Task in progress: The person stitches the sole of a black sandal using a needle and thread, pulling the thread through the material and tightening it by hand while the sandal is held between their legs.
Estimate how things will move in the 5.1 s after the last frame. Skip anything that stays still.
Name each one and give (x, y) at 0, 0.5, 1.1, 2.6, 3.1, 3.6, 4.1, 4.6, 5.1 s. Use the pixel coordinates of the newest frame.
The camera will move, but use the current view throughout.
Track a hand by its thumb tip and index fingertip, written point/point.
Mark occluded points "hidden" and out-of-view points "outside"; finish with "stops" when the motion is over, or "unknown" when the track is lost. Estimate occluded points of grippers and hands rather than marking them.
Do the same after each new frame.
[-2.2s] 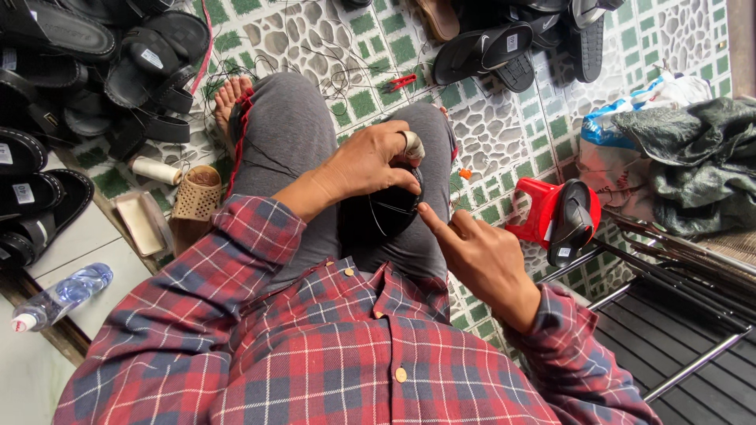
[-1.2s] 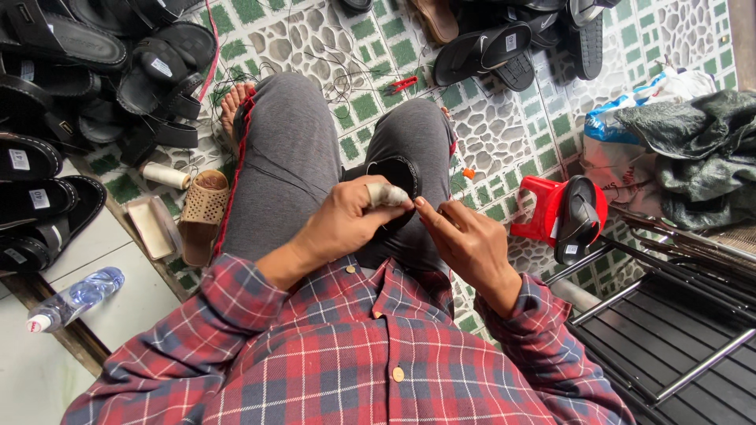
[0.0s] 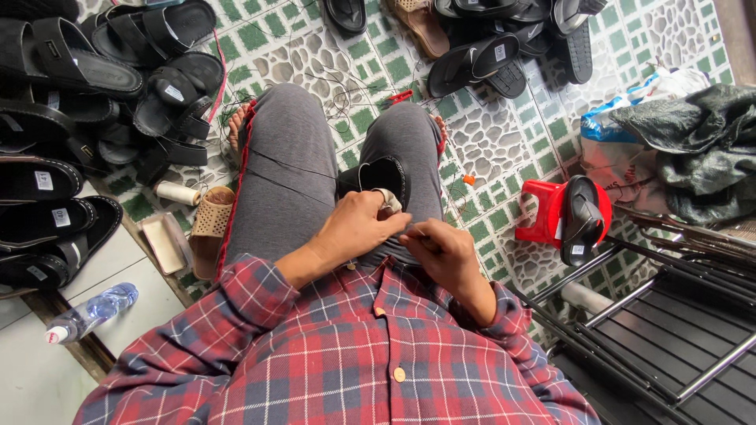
black sandal: (378, 189) (379, 192) (380, 189) (374, 190) (374, 190) (374, 195) (383, 188) (386, 186) (387, 201)
wooden-handled stitching needle: (419, 240) (453, 224) (434, 205) (446, 213) (427, 204) (424, 197) (419, 194) (421, 199) (474, 210)
long sewing thread: (396, 224) (388, 207) (395, 199) (290, 178) (365, 186) (378, 190) (323, 180) (315, 191) (418, 196)
left hand: (405, 215)/(396, 220) (386, 201)/(381, 217) (382, 198)/(381, 199) (128, 103)/(131, 116) (376, 163)/(367, 147) (412, 172)/(403, 157) (394, 196)/(373, 196) (397, 191)/(397, 185) (397, 190)/(396, 175)
right hand: (407, 240)/(411, 236) (444, 213)/(434, 204) (419, 207)/(423, 186) (443, 226)/(435, 199) (431, 213)/(412, 189) (438, 205)/(409, 188) (426, 203)/(408, 186) (430, 205)/(409, 190) (482, 216)/(457, 198)

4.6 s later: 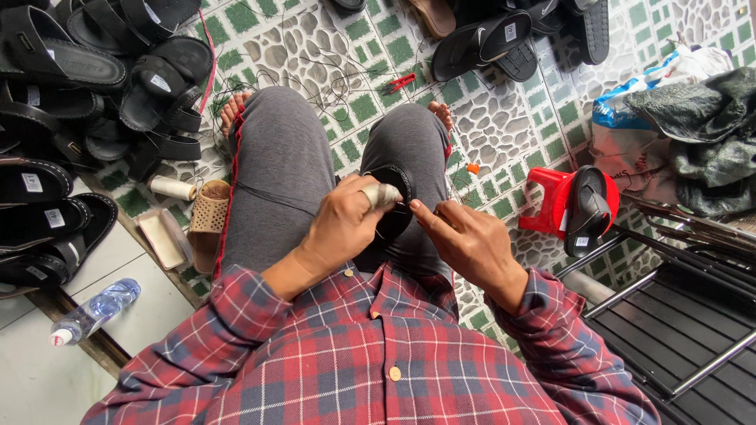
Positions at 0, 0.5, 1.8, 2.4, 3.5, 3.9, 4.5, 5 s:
black sandal: (387, 203) (389, 217) (381, 201) (382, 219) (368, 225) (361, 254) (349, 247) (361, 232)
wooden-handled stitching needle: (424, 216) (481, 232) (547, 202) (432, 205) (430, 213) (427, 262) (403, 256) (386, 233)
long sewing thread: (313, 210) (422, 213) (399, 212) (407, 201) (361, 228) (375, 306) (389, 336) (307, 243)
left hand: (399, 209)/(399, 202) (400, 205)/(399, 190) (387, 214)/(384, 220) (392, 223)/(396, 218) (276, 221)/(255, 224) (325, 294)/(307, 312) (358, 336)/(337, 351) (219, 253)/(215, 245)
right hand: (434, 222)/(412, 207) (488, 237)/(463, 219) (539, 171)/(521, 163) (418, 209)/(419, 200) (412, 213)/(407, 187) (416, 258)/(416, 227) (390, 258)/(390, 225) (367, 237)/(369, 209)

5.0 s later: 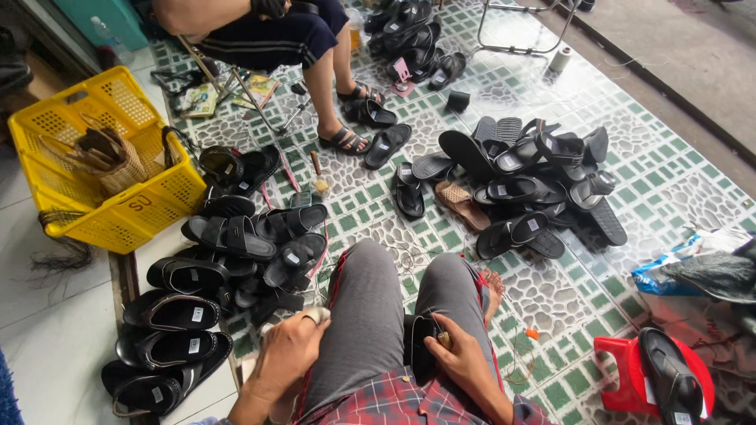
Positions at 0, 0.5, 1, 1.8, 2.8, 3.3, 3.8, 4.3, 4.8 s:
wooden-handled stitching needle: (443, 338) (435, 321) (457, 339) (482, 360) (459, 344) (455, 339) (449, 341) (452, 343) (504, 373)
long sewing thread: (384, 327) (375, 335) (428, 339) (387, 324) (368, 306) (370, 306) (368, 327) (382, 326) (443, 351)
left hand: (327, 325)/(325, 321) (279, 383)/(271, 388) (416, 359)/(417, 353) (285, 258)/(276, 254) (444, 355)/(447, 315) (445, 353)/(449, 313) (426, 353)/(418, 352) (433, 348)/(432, 336) (421, 322)/(425, 319)
right hand: (427, 339)/(428, 317) (420, 325)/(418, 310) (441, 340)/(440, 308) (474, 364)/(464, 329) (466, 357)/(448, 334) (460, 348)/(445, 333) (454, 350)/(443, 336) (457, 350)/(443, 335) (492, 375)/(482, 352)

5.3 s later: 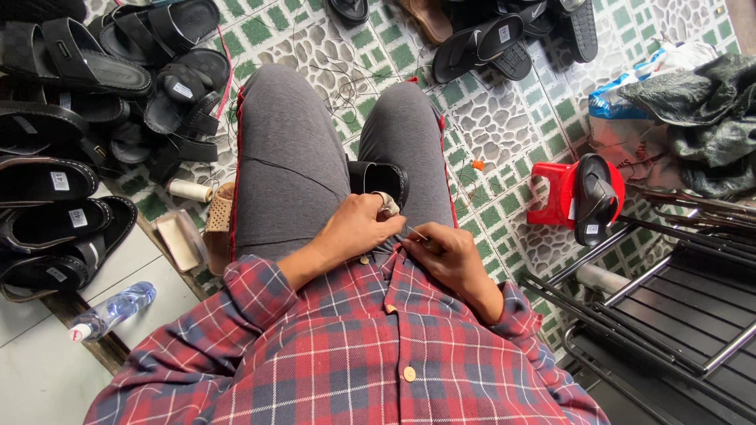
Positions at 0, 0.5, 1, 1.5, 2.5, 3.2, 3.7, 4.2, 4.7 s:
wooden-handled stitching needle: (423, 238) (462, 216) (444, 209) (431, 205) (423, 209) (425, 201) stops
long sewing thread: (399, 224) (388, 205) (340, 187) (362, 186) (312, 182) (308, 175) (309, 181) (300, 185) (316, 186)
left hand: (403, 218)/(392, 224) (385, 203)/(377, 224) (384, 206)/(378, 206) (396, 80)/(399, 95) (185, 127)/(170, 129) (407, 210)/(400, 174) (387, 206)/(372, 208) (392, 223)/(395, 220) (395, 204)/(394, 186)
right hand: (408, 245)/(411, 238) (464, 208)/(454, 197) (451, 199)/(462, 177) (406, 211)/(408, 209) (423, 222)/(413, 196) (440, 213)/(411, 190) (423, 208)/(409, 192) (423, 209)/(408, 195) (429, 212)/(411, 195)

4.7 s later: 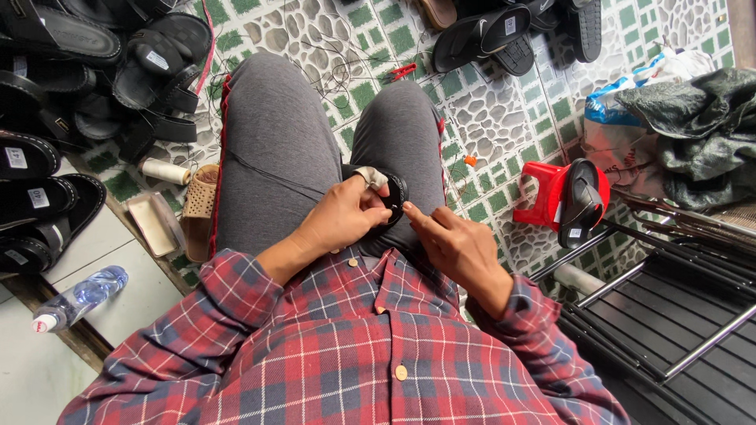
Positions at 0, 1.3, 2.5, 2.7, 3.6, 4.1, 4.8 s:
wooden-handled stitching needle: (419, 217) (405, 227) (632, 198) (471, 216) (430, 205) (446, 209) (427, 210)
long sewing thread: (307, 191) (373, 213) (414, 218) (401, 212) (361, 174) (355, 173) (302, 185)
left hand: (390, 214)/(390, 195) (386, 213)/(381, 222) (380, 198)/(384, 192) (382, 210)/(380, 206) (409, 79)/(408, 91) (232, 119)/(261, 144) (403, 212)/(387, 185)
right hand: (425, 228)/(407, 210) (411, 243)/(405, 225) (664, 164)/(656, 153) (453, 203)/(454, 181) (405, 213)/(404, 214) (443, 216)/(431, 189) (434, 221)/(412, 200)

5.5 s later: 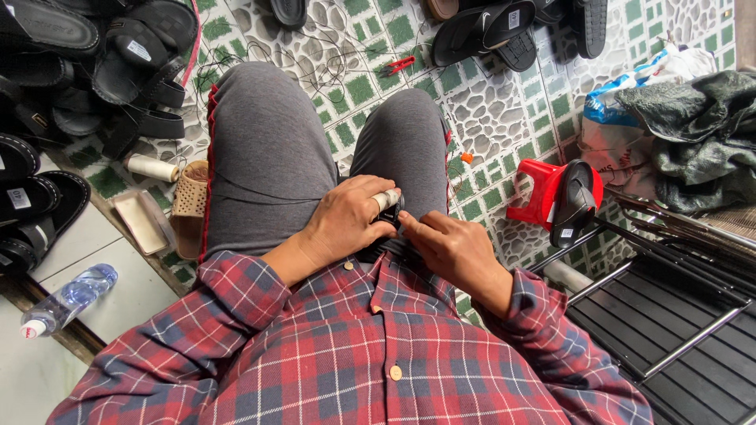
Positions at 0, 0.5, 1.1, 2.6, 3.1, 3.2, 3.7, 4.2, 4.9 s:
black sandal: (383, 215) (375, 224) (375, 216) (371, 217) (371, 222) stops
wooden-handled stitching needle: (416, 227) (412, 250) (415, 248) (413, 263) (592, 230) (629, 234) (419, 232) (423, 228) (420, 240)
long sewing thread: (289, 201) (294, 215) (298, 218) (374, 250) (421, 239) (423, 242) (375, 227) (362, 200) (335, 206)
left hand: (397, 235)/(385, 204) (370, 245)/(358, 250) (389, 245)/(390, 244) (390, 252)/(381, 262) (383, 244)/(377, 247) (379, 234)/(378, 231) (380, 223)/(381, 214) (403, 92)/(401, 107) (176, 113)/(158, 117)
right hand: (417, 236)/(399, 222) (416, 260)/(402, 245) (416, 256)/(402, 241) (407, 278)/(411, 263) (602, 201)/(583, 202) (658, 201)/(651, 185) (406, 240)/(408, 232) (399, 237)/(399, 237) (421, 255)/(410, 227)

